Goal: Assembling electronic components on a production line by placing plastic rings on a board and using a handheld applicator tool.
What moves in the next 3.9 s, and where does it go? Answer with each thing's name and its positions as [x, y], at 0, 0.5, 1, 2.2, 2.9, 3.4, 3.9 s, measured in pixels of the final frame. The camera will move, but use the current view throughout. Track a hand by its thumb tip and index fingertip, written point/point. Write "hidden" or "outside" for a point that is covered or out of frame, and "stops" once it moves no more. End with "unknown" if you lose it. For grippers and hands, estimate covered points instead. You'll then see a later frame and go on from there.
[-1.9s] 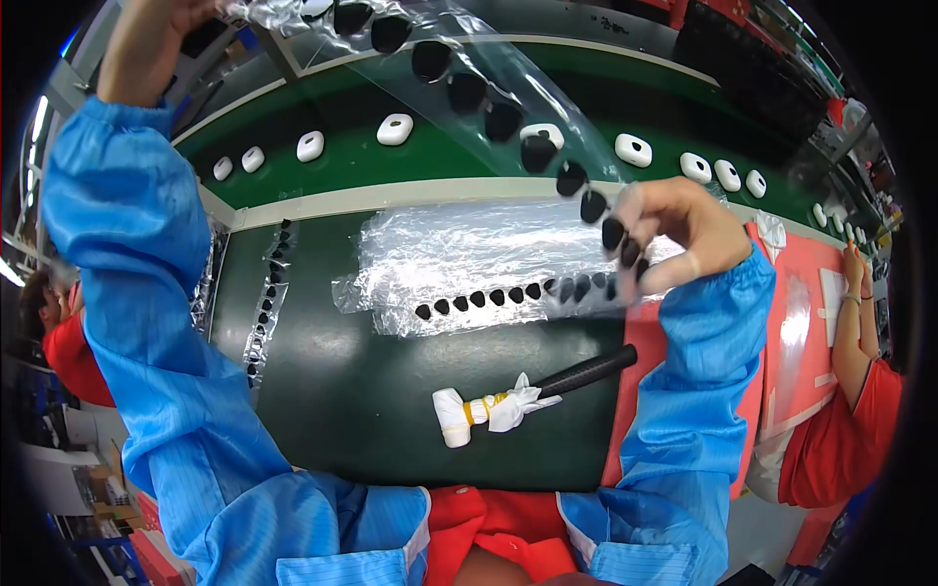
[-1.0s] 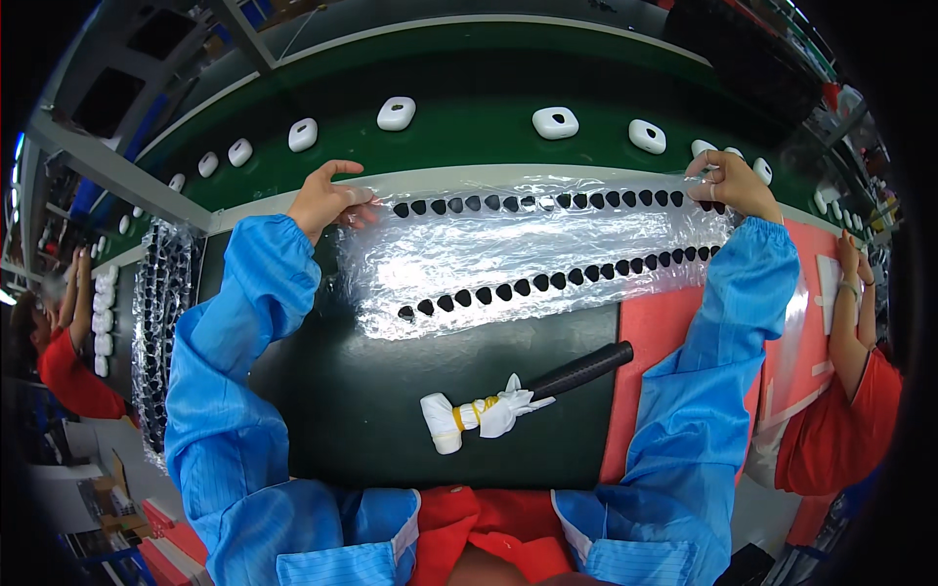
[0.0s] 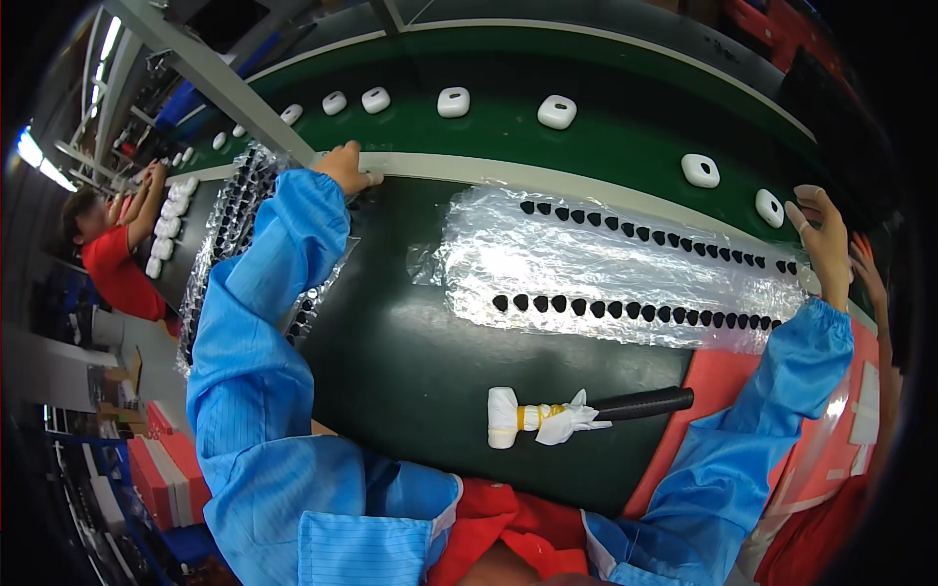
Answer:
clear plastic strip of black pieces: [311, 305] [351, 259] [537, 312] [663, 275] [654, 273] [647, 282] [647, 282]
white earbud case: [557, 111] [557, 111] [557, 111] [557, 111] [557, 111] [557, 111] [602, 121]
left hand: [377, 177]/[355, 151] [397, 172]/[392, 161] [569, 306]/[601, 256] [538, 254]/[555, 232] [524, 291]/[535, 261] [637, 172]/[636, 131] [603, 138]/[601, 107]
right hand: [794, 206]/[799, 190] [650, 252]/[649, 174] [632, 303]/[602, 226] [813, 296]/[807, 279] [761, 249]/[758, 248] [674, 272]/[667, 273] [594, 367]/[588, 313]

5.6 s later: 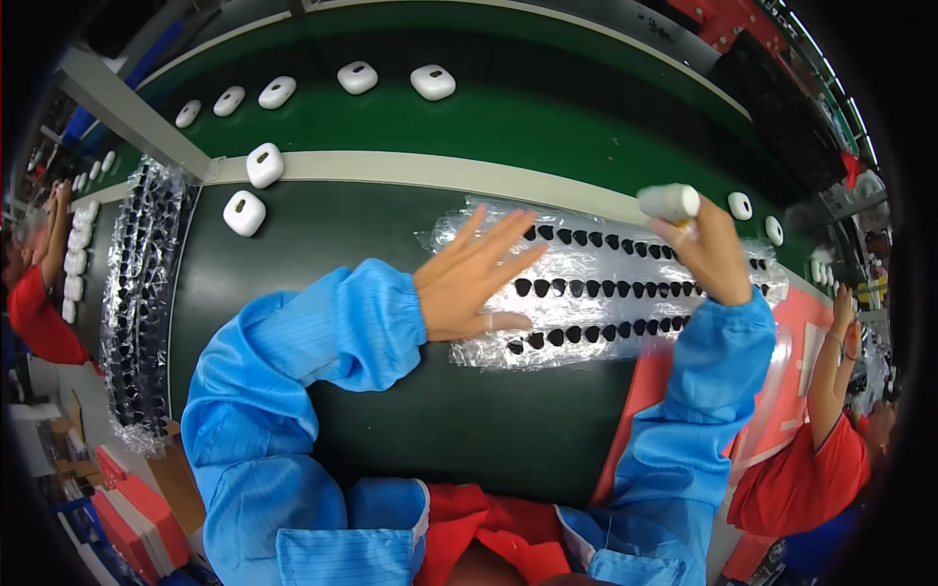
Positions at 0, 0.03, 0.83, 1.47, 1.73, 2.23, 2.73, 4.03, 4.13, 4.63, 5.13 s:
white-headed mallet with black handle: [677, 214] [666, 207] [625, 186] [621, 168] [614, 173] [589, 175] [549, 203] [594, 181] [592, 178] [598, 171] [565, 211]
white earbud case: [432, 82] [432, 82] [461, 82] [572, 177] [572, 179] [546, 165] [562, 126] stops
white earbud case: [356, 76] [356, 76] [356, 76] [356, 76] [356, 76] [356, 76] [356, 76] [543, 190] [537, 183] [524, 156] [567, 126]
white earbud case: [276, 92] [276, 92] [276, 92] [276, 92] [276, 92] [276, 92] [276, 92] [276, 92] [276, 92] [276, 92] [422, 84]
left hand: [523, 329]/[548, 255] [519, 321]/[538, 250] [488, 102]/[452, 57] [578, 229]/[575, 174] [581, 223]/[583, 172] [566, 197]/[564, 159] [511, 163]/[504, 103] [562, 223]/[570, 176] [559, 213]/[565, 170] [535, 176]/[529, 135] [436, 98]/[404, 69]
right hand: [660, 228]/[665, 203] [645, 221]/[648, 198] [599, 209]/[601, 190] [595, 187]/[604, 158] [588, 195]/[597, 163] [570, 186]/[580, 153] [536, 225]/[549, 206] [569, 198]/[582, 162] [571, 186]/[589, 145] [571, 189]/[583, 155] [555, 230]/[572, 208]

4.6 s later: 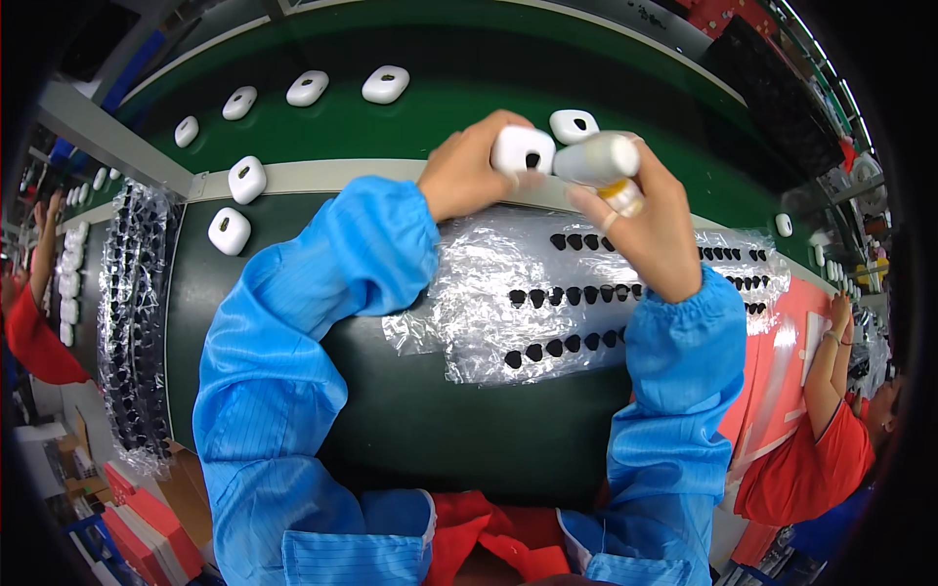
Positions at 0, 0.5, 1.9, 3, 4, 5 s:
white-headed mallet with black handle: [608, 173] [570, 214] [588, 183] [636, 176] [709, 155] [633, 174]
white earbud case: [523, 152] [564, 120] stops
white earbud case: [385, 84] [411, 79] [543, 179] [583, 134] stops
white earbud case: [306, 88] [306, 88] [306, 88] [501, 111] [642, 189] [547, 171]
left hand: [537, 177]/[529, 131] [426, 94]/[390, 65] [565, 207]/[566, 159] [490, 104]/[483, 86] [603, 208]/[618, 166] [571, 201]/[568, 145]
right hand: [578, 193]/[591, 154] [559, 235]/[577, 210] [566, 197]/[578, 157] [613, 207]/[613, 181] [680, 174]/[676, 154] [583, 189]/[608, 131]

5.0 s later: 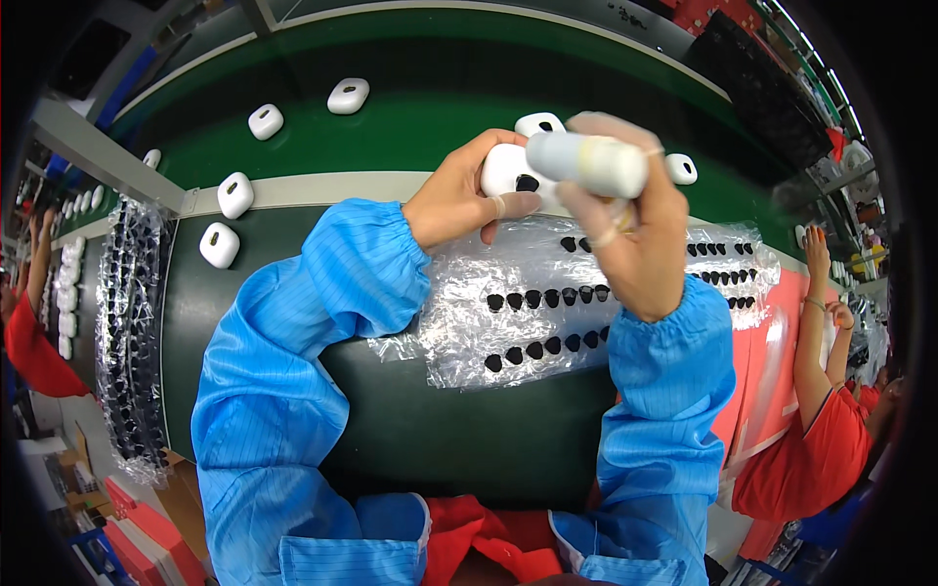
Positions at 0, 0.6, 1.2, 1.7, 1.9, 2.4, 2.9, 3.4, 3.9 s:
white-headed mallet with black handle: [595, 174] [608, 199] [629, 190] [598, 201] [594, 193] [617, 193] [593, 216] [626, 194] [597, 212]
white earbud case: [511, 177] [641, 152] stops
white earbud case: [347, 95] [347, 95] [495, 113] [561, 216] [545, 200] [487, 134] [564, 134] stops
white earbud case: [265, 122] [265, 122] [265, 122] [265, 122] [265, 122] [265, 122] [355, 102] [546, 187] [553, 219]
left hand: [540, 205]/[537, 151] [454, 106]/[429, 78] [489, 140]/[488, 95] [561, 251]/[574, 188] [559, 233]/[566, 178] [503, 156]/[489, 122] [372, 113]/[338, 83] [542, 221]/[545, 156] [561, 261]/[573, 196]
right hand: [547, 193]/[569, 134] [578, 226]/[593, 203] [596, 216]/[597, 195] [573, 221]/[585, 183] [572, 210]/[591, 164] [580, 204]/[595, 167] [592, 240]/[606, 219] [590, 222]/[593, 195] [564, 232]/[576, 188]

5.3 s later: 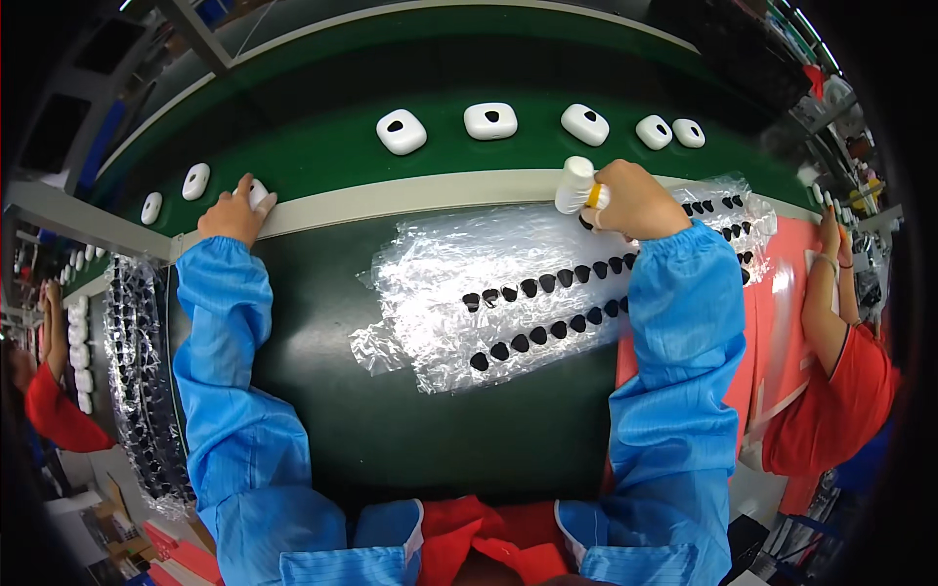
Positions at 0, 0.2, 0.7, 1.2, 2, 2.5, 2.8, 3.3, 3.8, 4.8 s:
white-headed mallet with black handle: [583, 189] [589, 162] [582, 160] [554, 180] [608, 149] [603, 178] [555, 201] [562, 197] [580, 179] [565, 204]
white earbud case: [256, 193] [270, 183] [513, 203] [482, 200] [356, 125] [356, 140] [356, 140] [373, 116] [519, 122] [519, 122]
white earbud case: [195, 180] [195, 180] [195, 180] [195, 180] [195, 180] [195, 180] [195, 180] [195, 180] [229, 193] [411, 267]
left hand: [269, 198]/[244, 177] [279, 198]/[268, 160] [534, 244]/[532, 162] [525, 233]/[521, 168] [365, 138]/[348, 98] [409, 317]/[441, 280] [392, 306]/[414, 282] [389, 126]/[400, 96] [332, 110]/[289, 97] [522, 286]/[528, 186]
right hand: [585, 224]/[594, 203] [581, 197]/[585, 178] [545, 193]/[552, 158] [524, 209]/[534, 152] [562, 178]/[582, 135] [578, 218]/[591, 183] [541, 231]/[558, 197] [556, 231]/[561, 204] [563, 209]/[566, 186] [534, 242]/[532, 181]

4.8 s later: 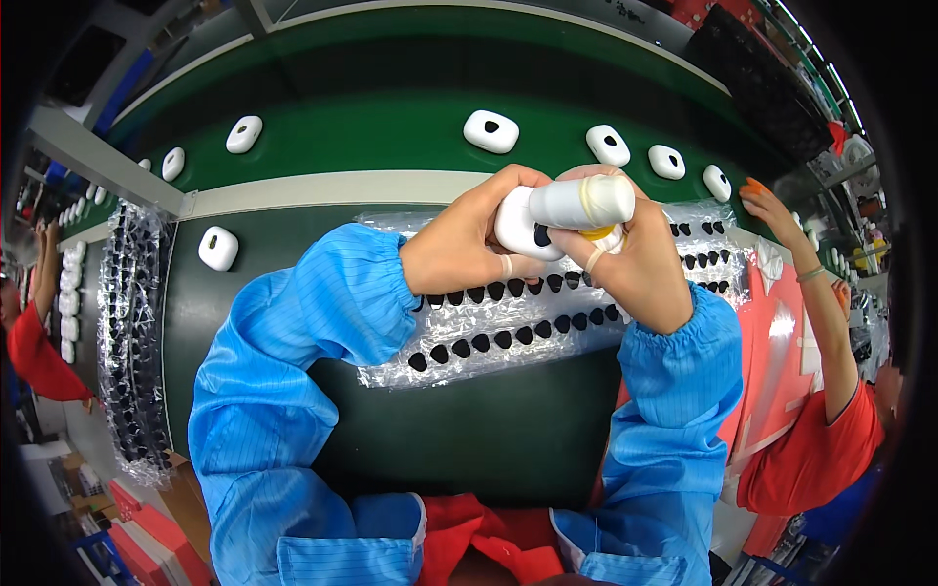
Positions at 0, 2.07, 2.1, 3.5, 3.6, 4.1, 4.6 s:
white-headed mallet with black handle: [588, 211] [604, 194] [602, 195] [600, 208] [610, 203] [617, 190] [576, 221]
white earbud case: [528, 223] [479, 123] stops
white earbud case: [243, 133] [502, 179] [512, 192] [405, 114] stops
white earbud case: [173, 163] [173, 163] [173, 163] [173, 163] [173, 163] [337, 101] [529, 232]
left hand: [546, 271]/[559, 193] [521, 222]/[524, 159] [528, 232]/[529, 168] [378, 124]/[334, 92] [335, 118]/[285, 97] [357, 119]/[342, 85] [534, 275]/[553, 206]
right hand: [559, 238]/[565, 189] [574, 214]/[578, 172] [572, 214]/[577, 172] [592, 232]/[604, 212] [603, 225]/[607, 209] [584, 210]/[589, 194] [550, 242]/[559, 204]

